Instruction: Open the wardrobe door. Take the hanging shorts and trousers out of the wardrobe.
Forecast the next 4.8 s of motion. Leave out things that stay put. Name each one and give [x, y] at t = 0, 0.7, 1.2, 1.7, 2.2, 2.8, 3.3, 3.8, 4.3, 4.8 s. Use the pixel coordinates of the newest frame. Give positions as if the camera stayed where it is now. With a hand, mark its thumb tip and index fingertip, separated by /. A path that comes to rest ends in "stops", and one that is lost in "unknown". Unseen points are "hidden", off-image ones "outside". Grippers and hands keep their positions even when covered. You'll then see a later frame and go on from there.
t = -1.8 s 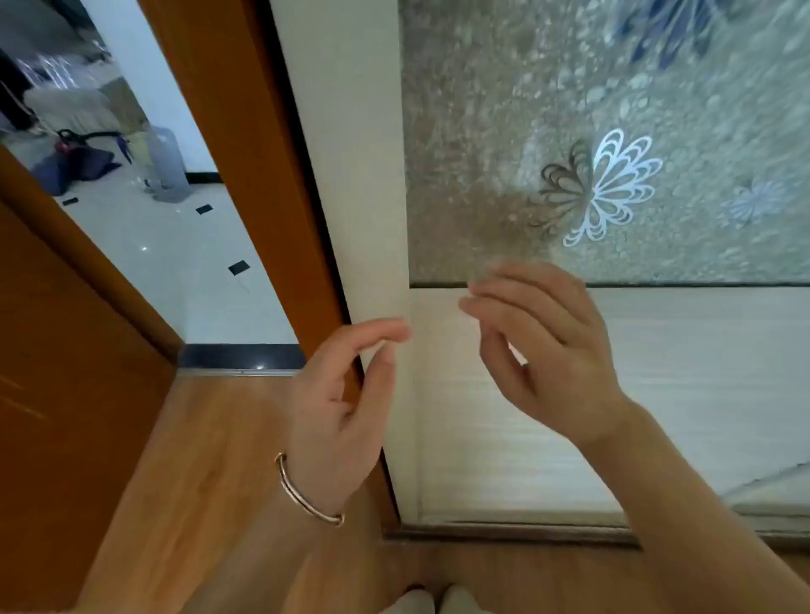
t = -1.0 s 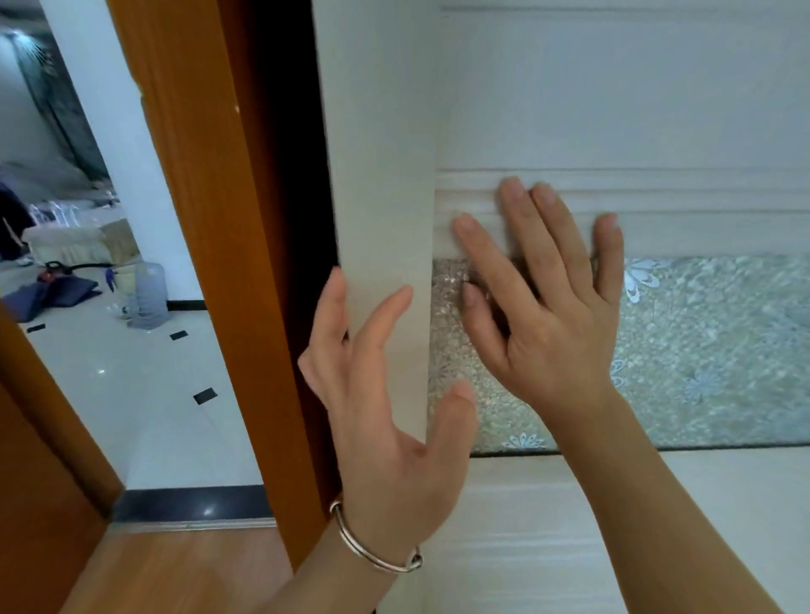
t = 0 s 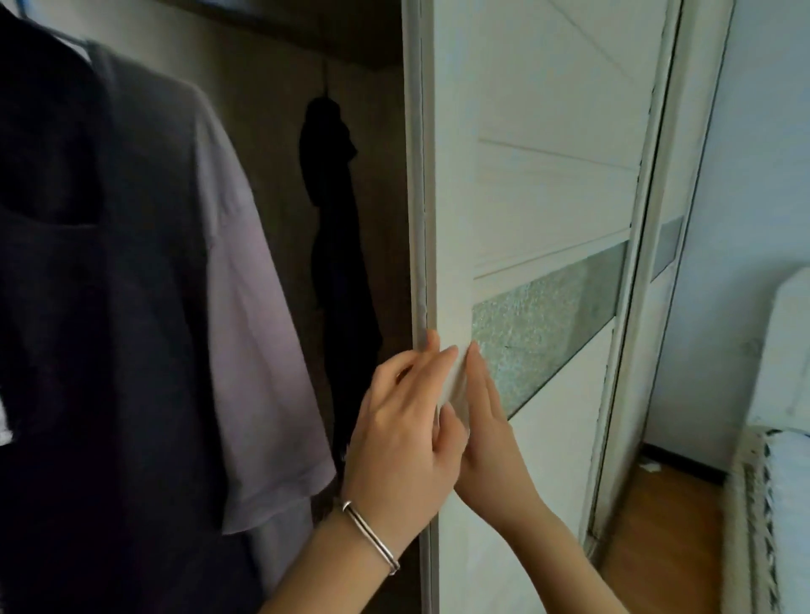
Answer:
white sliding wardrobe door: [538, 253] [599, 234] [603, 220] [563, 117] hidden hidden hidden hidden hidden hidden
navy shorts on purple hanger: [342, 279] [342, 279] [342, 279] [342, 279] [347, 259] [316, 229] [245, 222] [270, 213] [272, 189] [205, 382]
grey T-shirt on blue hanger: [202, 342] [202, 342] [202, 342] [202, 342] [202, 342] [202, 342] [173, 231] [186, 208] [227, 187] [32, 470]
left hand: [451, 402]/[457, 336] [537, 322]/[531, 285] [525, 362]/[529, 344] [370, 214]/[376, 174] [275, 102]/[248, 55] [229, 75]/[180, 16] [123, 48]/[107, 47] [169, 58]/[187, 58] outside [162, 128]/[193, 189]
right hand: [423, 420]/[473, 345] [523, 338]/[559, 294] [530, 348]/[540, 316] [385, 200]/[370, 188] [343, 87]/[350, 103] [291, 79]/[303, 80] [190, 67]/[210, 67] [202, 78]/[227, 83] outside [164, 155]/[211, 178]

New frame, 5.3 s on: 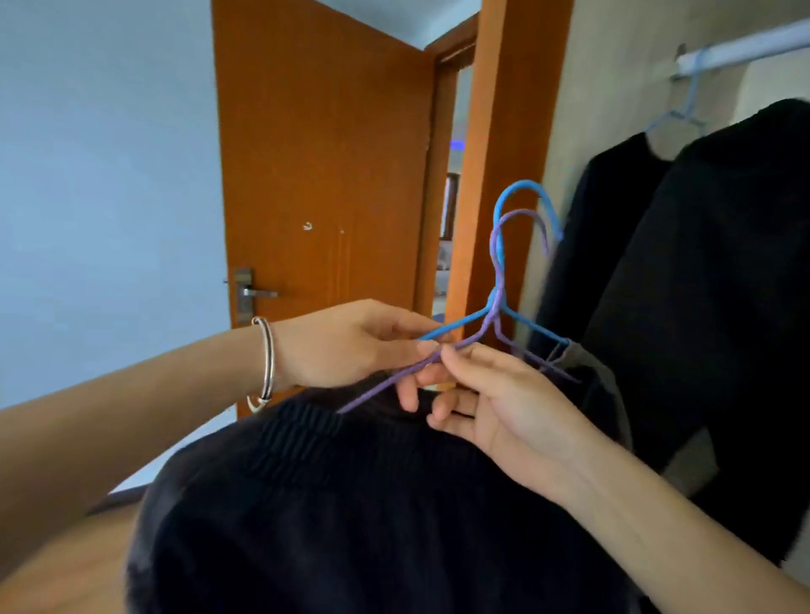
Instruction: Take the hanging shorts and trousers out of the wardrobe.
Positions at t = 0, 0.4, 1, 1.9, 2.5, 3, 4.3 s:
navy shorts on purple hanger: [367, 532] outside [98, 460] outside outside hidden hidden
grey T-shirt on blue hanger: [589, 392] [332, 402] [111, 388] outside outside hidden hidden
left hand: [440, 344]/[472, 352] [126, 371]/[128, 384] [92, 338]/[78, 349] outside outside unknown
right hand: [434, 346]/[420, 370] [124, 371]/[90, 384] [128, 318]/[133, 331] outside outside unknown

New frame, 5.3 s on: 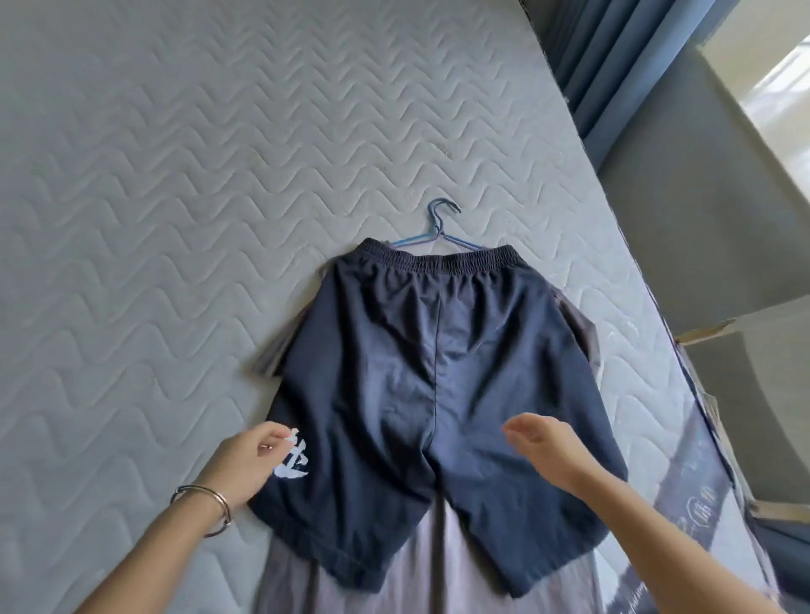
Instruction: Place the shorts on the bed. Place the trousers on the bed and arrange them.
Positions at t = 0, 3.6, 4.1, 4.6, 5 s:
right hand: [510, 430]/[501, 433] outside outside outside unknown

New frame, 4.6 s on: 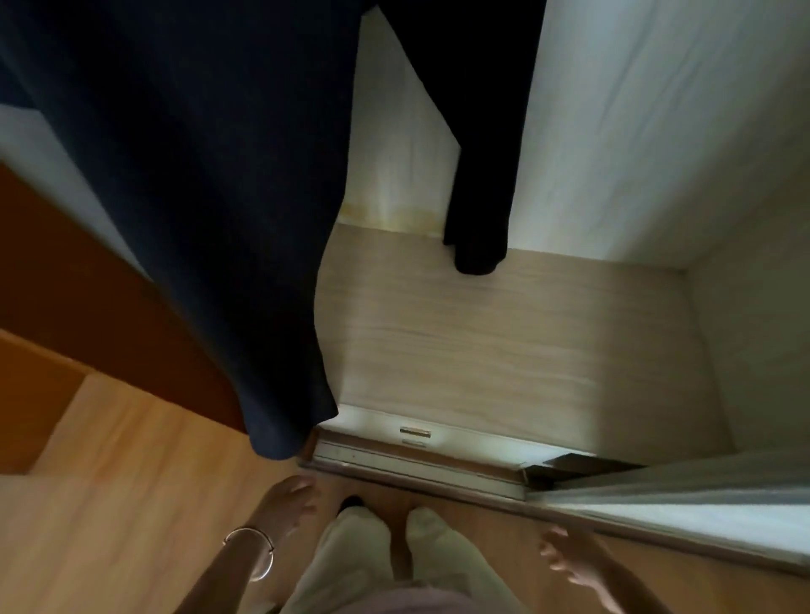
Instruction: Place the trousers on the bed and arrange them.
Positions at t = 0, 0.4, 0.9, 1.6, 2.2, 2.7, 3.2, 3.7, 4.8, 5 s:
black trousers on purple hanger: [253, 127] [253, 127] outside outside outside outside outside [74, 37] outside outside
black long-sleeved shirt on blue hanger: [15, 82] [15, 82] [15, 82] outside outside outside outside hidden outside outside
left hand: [314, 495]/[320, 491] [271, 52]/[290, 20] unknown
right hand: [538, 535]/[532, 541] [470, 121]/[451, 113] unknown

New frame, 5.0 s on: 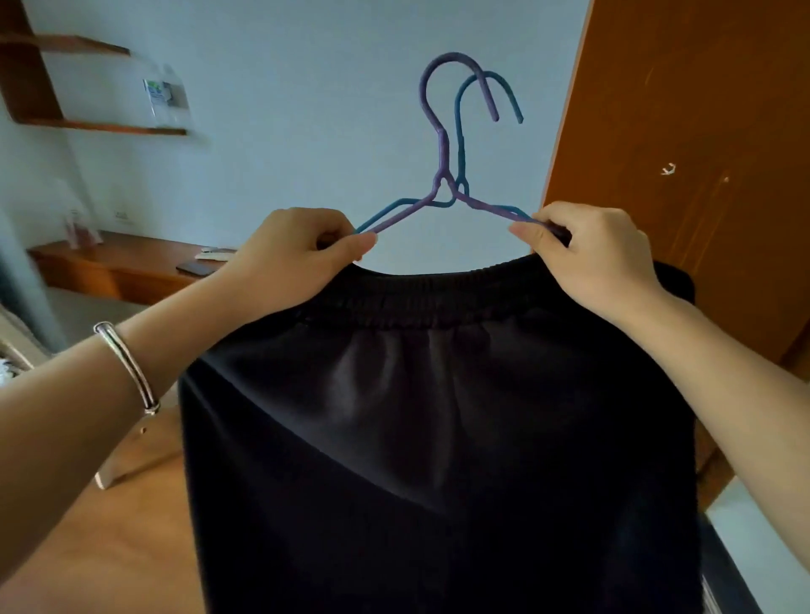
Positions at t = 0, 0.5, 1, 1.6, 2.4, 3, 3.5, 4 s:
black trousers on purple hanger: [443, 468] [399, 325] [254, 292] outside outside outside hidden hidden
black long-sleeved shirt on blue hanger: [675, 285] [489, 245] [301, 313] outside hidden hidden outside hidden
left hand: [368, 224]/[356, 254] [353, 226]/[332, 235] [120, 256]/[79, 268] outside outside unknown
right hand: [508, 214]/[522, 225] [408, 208]/[419, 219] [218, 206]/[222, 208] [0, 267]/[2, 274] outside unknown

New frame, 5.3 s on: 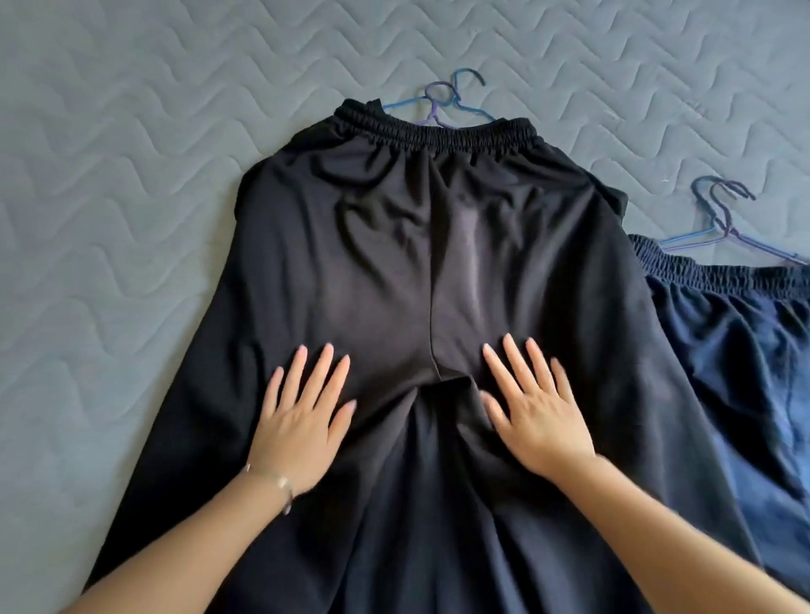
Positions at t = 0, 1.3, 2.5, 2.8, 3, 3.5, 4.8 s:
black trousers on purple hanger: [430, 354] outside outside outside outside hidden outside
left hand: [348, 396]/[334, 366] outside outside outside outside unknown
right hand: [481, 386]/[494, 345] outside outside outside outside outside outside

